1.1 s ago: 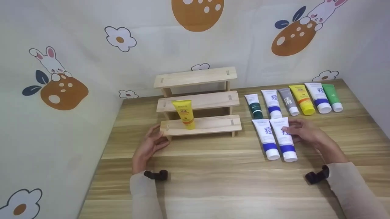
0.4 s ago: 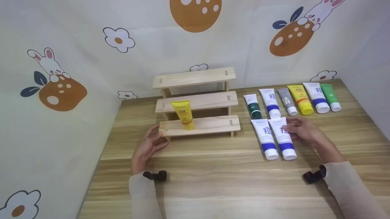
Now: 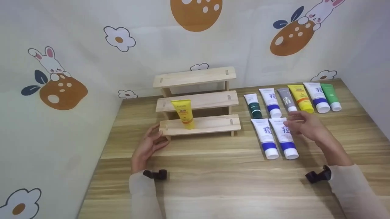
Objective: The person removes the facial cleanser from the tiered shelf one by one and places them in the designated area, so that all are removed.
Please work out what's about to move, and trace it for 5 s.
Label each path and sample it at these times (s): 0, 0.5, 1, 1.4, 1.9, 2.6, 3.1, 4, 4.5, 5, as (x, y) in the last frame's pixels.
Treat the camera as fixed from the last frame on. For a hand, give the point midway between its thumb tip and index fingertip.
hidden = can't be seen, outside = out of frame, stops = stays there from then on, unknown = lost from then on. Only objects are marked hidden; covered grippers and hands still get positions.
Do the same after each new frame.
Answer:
yellow facial cleanser tube: (185, 114) (185, 114) (185, 114) (185, 114) (185, 114) (185, 114) (190, 114) (221, 104) (260, 101) (292, 104)
right hand: (283, 119) (258, 107) (224, 112) (208, 109) (191, 109) (182, 112) (187, 111) (219, 101) (259, 95) (294, 95)

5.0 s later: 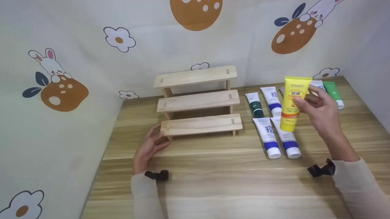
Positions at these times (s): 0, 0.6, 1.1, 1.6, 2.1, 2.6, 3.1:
yellow facial cleanser tube: (294, 103) (307, 117) (304, 124) (302, 127) (302, 131) stops
right hand: (296, 93) (309, 101) (303, 108) (302, 115) (301, 120) stops

